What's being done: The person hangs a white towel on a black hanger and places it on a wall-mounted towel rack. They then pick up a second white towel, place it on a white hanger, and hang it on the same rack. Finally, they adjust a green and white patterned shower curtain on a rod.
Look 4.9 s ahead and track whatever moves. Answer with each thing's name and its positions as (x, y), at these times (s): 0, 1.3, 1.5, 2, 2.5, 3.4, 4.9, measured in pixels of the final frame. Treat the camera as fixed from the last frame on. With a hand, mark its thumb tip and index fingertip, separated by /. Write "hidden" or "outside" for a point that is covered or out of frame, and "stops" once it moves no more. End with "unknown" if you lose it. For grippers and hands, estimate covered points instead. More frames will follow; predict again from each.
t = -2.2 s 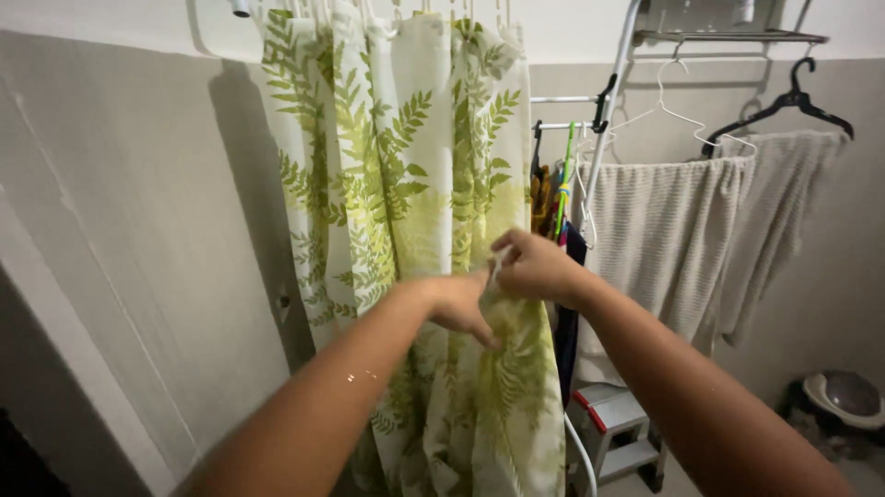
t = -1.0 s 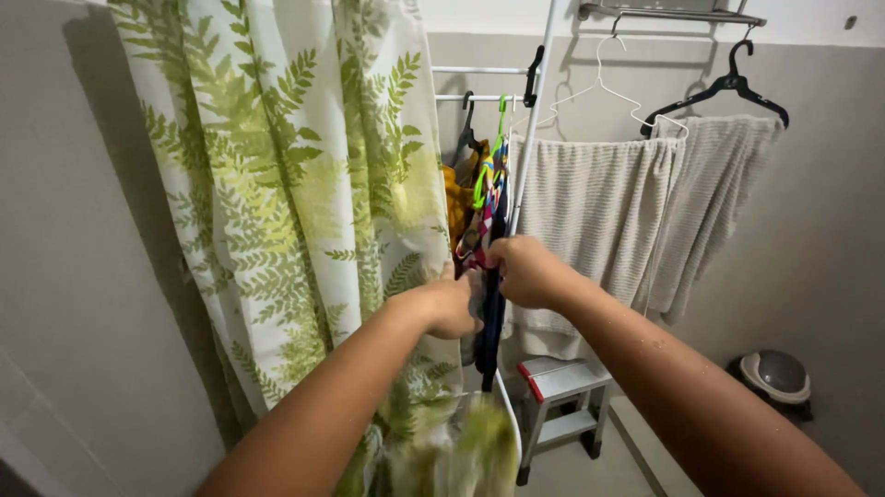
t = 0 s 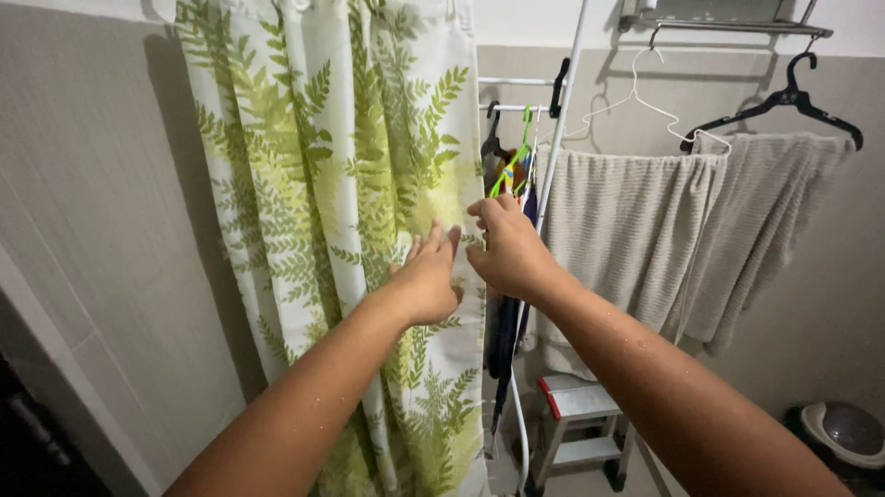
green and white fern-patterned shower curtain: (346, 242) (306, 176) (300, 171) (322, 148) (339, 142) (364, 153) (353, 170)
white plastic curtain ring: hidden (390, 1) (390, 1) hidden hidden hidden (574, 9)
left hand: (459, 299)/(455, 228) (370, 150)/(349, 71) (354, 108)/(319, 31) (356, 65)/outside (358, 32)/outside (348, 34)/(341, 14) (357, 30)/(334, 15)
right hand: (474, 246)/(473, 212) (412, 133)/(415, 85) (407, 105)/(407, 51) (395, 67)/outside (431, 49)/(442, 0) (486, 39)/(470, 27) outside

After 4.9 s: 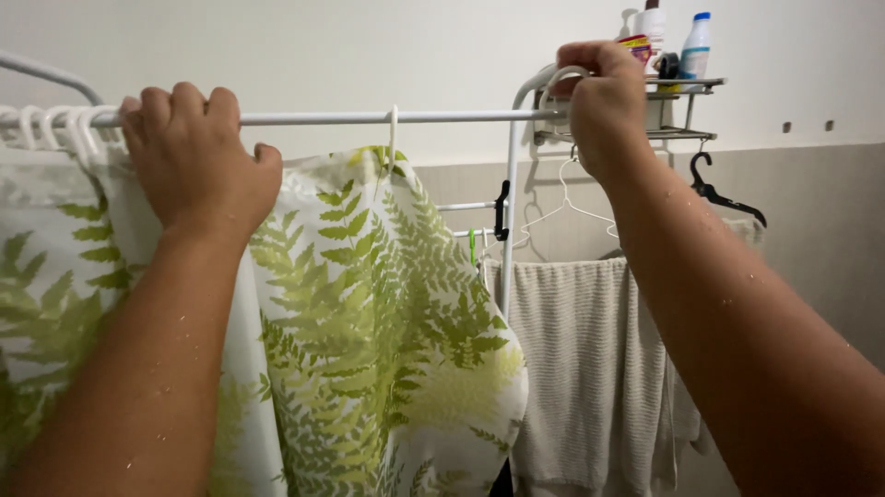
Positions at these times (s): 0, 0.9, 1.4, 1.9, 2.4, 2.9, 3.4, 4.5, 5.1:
green and white fern-patterned shower curtain: (263, 345) (190, 365) (167, 370) (153, 373) (196, 368) (210, 360) (260, 354) (257, 366) (297, 357)
white plastic curtain ring: (560, 94) (516, 122) (504, 126) (531, 133) stops
left hand: (257, 149)/(219, 131) (341, 168)/(334, 103) (337, 189)/(307, 149) (350, 200)/(350, 156) (357, 197)/(343, 166) (361, 232)/(346, 217) (219, 203)/(212, 177) (468, 231)/(517, 167) (516, 211)/(507, 198)
right hand: (576, 79)/(560, 54) (526, 131)/(516, 102) (493, 124)/(490, 111) (386, 197)/(393, 181) (422, 164)/(427, 197) (461, 207)/(457, 207) (503, 199)/(516, 198) (490, 249)/(476, 206) (571, 190)/(557, 193)

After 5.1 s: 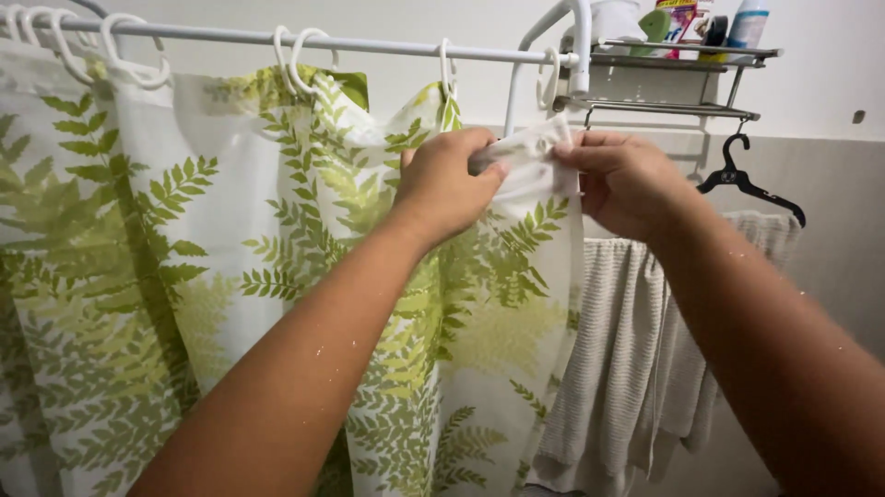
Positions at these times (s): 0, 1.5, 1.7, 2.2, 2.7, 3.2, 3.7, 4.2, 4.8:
green and white fern-patterned shower curtain: (277, 290) (348, 246) (356, 246) (353, 250) (350, 248) (343, 246) (350, 240) (361, 242) (349, 241)
white plastic curtain ring: (549, 79) (537, 67) (532, 76) (519, 77) (524, 75) (523, 75) (526, 76) (538, 77) (503, 36)
left hand: (504, 166)/(498, 152) (532, 79)/(518, 97) (531, 81)/(517, 107) (516, 75)/(505, 86) (516, 79)/(502, 94) (519, 87)/(501, 93) (519, 85)/(499, 99) (533, 92)/(518, 94) (512, 40)/(496, 54)
right hand: (566, 149)/(552, 151) (537, 103)/(533, 104) (531, 98)/(527, 91) (522, 106)/(521, 96) (528, 108)/(531, 102) (523, 108)/(527, 99) (525, 118)/(528, 107) (589, 79)/(589, 56) (571, 76)/(558, 47)

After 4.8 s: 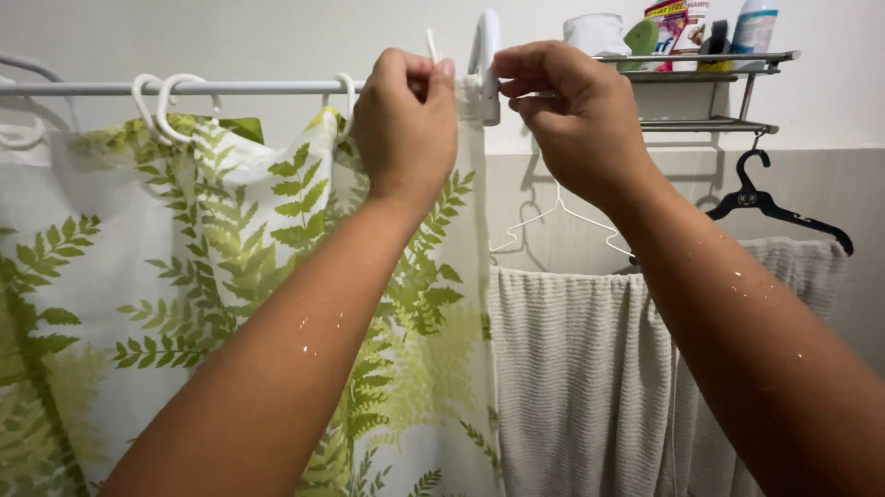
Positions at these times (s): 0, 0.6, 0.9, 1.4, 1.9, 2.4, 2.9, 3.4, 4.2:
green and white fern-patterned shower curtain: (235, 318) (234, 319) (230, 321) (221, 316) (219, 322) (211, 329) (226, 323) (233, 320) (238, 313)
white plastic curtain ring: (433, 58) (418, 90) (419, 91) (419, 83) (422, 93) (418, 80) (443, 93) (474, 40) (523, 44)
left hand: (447, 63)/(431, 81) (427, 113)/(412, 124) (431, 117)/(413, 127) (424, 112)/(409, 108) (421, 126)/(412, 120) (409, 74)/(406, 95) (454, 113)/(452, 112) (491, 76)/(479, 71) (357, 109)/(304, 89)
right hand: (526, 103)/(502, 67) (510, 102)/(487, 81) (469, 99)/(455, 72) (453, 88)/(435, 83) (435, 77)/(434, 72) (422, 67)/(444, 78) (447, 94)/(422, 70) (485, 53)/(480, 43) (530, 41)/(530, 43)

